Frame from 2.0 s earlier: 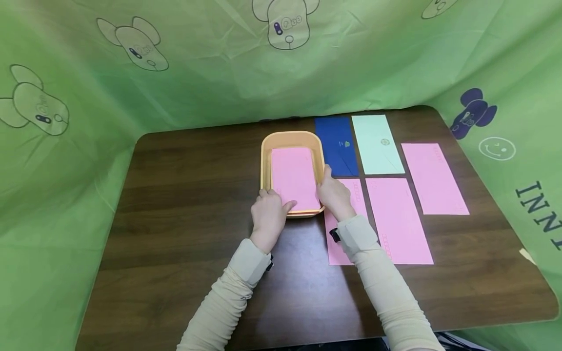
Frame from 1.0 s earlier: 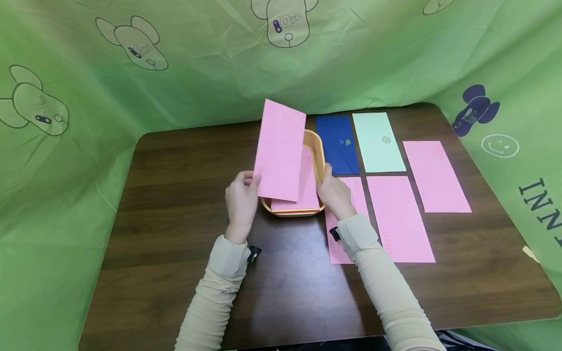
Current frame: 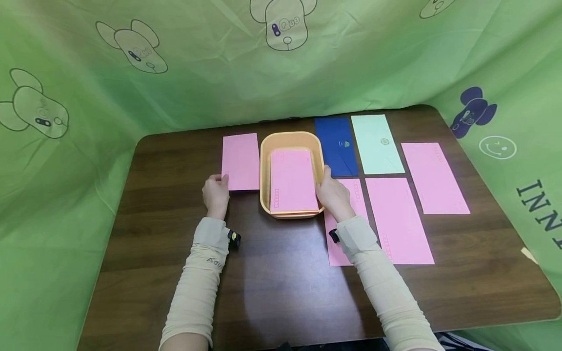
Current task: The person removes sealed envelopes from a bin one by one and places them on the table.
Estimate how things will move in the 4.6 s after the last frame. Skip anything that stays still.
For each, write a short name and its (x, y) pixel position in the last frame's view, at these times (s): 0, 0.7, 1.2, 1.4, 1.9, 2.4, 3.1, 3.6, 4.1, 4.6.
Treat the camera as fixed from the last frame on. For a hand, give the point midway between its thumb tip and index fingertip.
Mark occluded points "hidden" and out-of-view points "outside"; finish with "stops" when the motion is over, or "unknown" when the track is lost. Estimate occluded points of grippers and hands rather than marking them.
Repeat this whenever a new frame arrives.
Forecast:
left hand: (228, 175) (240, 183) (240, 180) (236, 178) (255, 171) (284, 199) (282, 200) (279, 196) (276, 192) (268, 189)

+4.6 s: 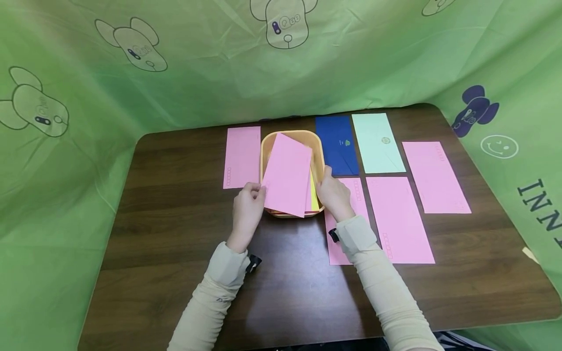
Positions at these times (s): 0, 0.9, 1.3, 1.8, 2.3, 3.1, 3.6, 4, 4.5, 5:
pink envelope: (287, 175) (222, 204) (232, 230) (237, 235) stops
pink envelope: (307, 194) (307, 194) (307, 194) (307, 194) (307, 194) (307, 194) (307, 194) (289, 181) (289, 180) (291, 174)
left hand: (268, 188) (206, 236) (214, 260) (221, 266) (223, 264) (238, 222) (277, 198) (282, 199) (283, 203) (282, 195)

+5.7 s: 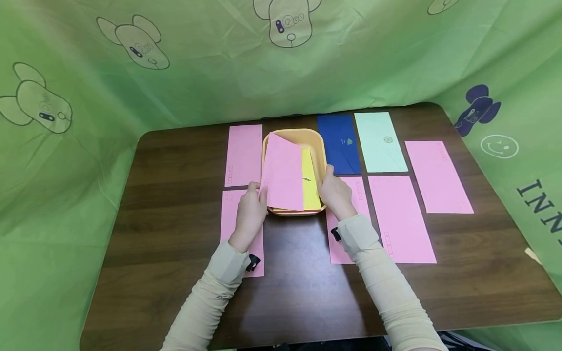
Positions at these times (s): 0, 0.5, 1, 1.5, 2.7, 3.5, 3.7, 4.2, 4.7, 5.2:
pink envelope: (283, 173) (259, 159) (214, 155) (205, 163) stops
left hand: (269, 187) (238, 178) (197, 175) (187, 180) (196, 185) (195, 184) (195, 183) (232, 172) (277, 184) (285, 192)

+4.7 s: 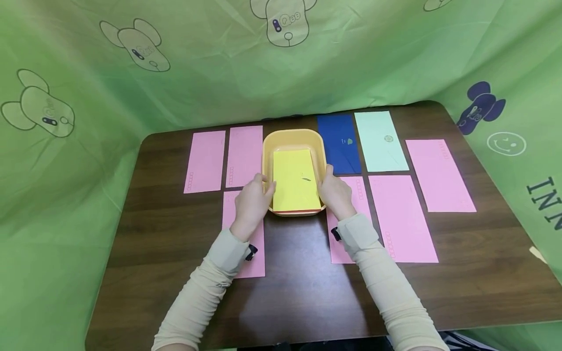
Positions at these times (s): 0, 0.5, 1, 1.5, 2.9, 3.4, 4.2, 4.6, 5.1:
yellow envelope: (295, 179) (295, 179) (294, 179) (294, 178) (276, 177) (247, 189) (193, 227) (193, 233) (196, 231)
left hand: (276, 183) (283, 191) (285, 203) (284, 197) (264, 194) (232, 211) (176, 249) (174, 256) (178, 249)

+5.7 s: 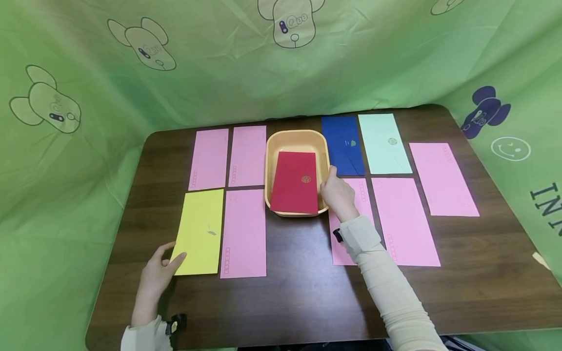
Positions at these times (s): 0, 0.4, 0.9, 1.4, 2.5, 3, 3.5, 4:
left hand: (181, 249) (180, 257) (181, 261) (181, 261) (187, 247) (241, 203) (282, 190) (289, 204)

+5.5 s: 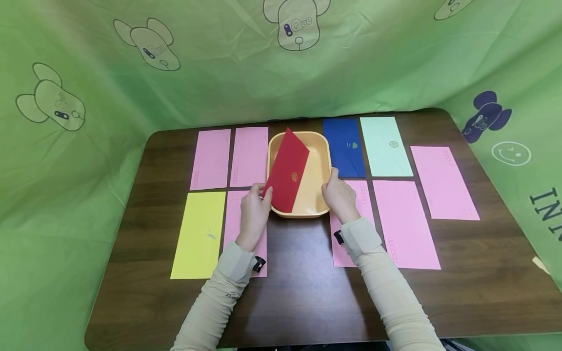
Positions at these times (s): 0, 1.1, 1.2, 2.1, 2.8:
red envelope with gold seal: (286, 172) (276, 160) (267, 158) (151, 187) (159, 201)
left hand: (275, 188) (254, 182) (245, 181) (127, 216) (137, 227)

